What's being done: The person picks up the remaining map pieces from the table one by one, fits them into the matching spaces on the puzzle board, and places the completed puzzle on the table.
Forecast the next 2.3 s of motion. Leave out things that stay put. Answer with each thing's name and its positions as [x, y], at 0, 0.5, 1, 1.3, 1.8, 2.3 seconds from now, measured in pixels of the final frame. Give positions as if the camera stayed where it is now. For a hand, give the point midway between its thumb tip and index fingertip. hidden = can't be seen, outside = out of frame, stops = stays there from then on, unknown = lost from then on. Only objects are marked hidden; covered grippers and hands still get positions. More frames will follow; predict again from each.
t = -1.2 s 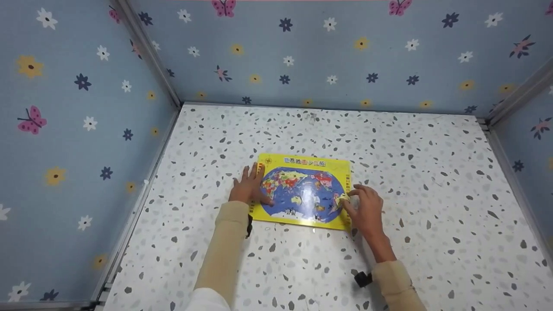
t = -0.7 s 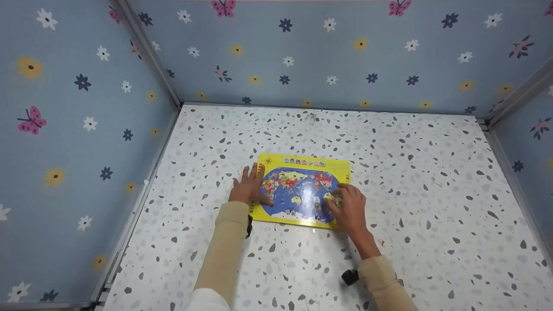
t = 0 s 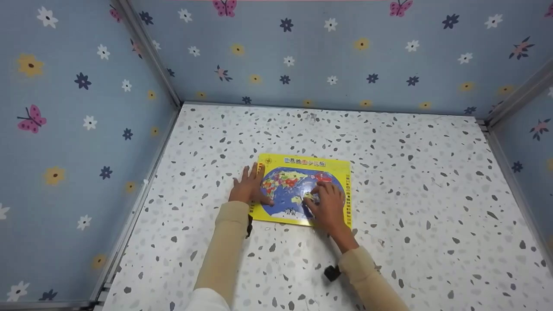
small yellow map puzzle piece: [308, 197] [298, 200] [296, 200] [295, 200] [295, 201] hidden
right hand: [302, 192] [292, 194] [290, 195] [288, 200] [288, 204] unknown

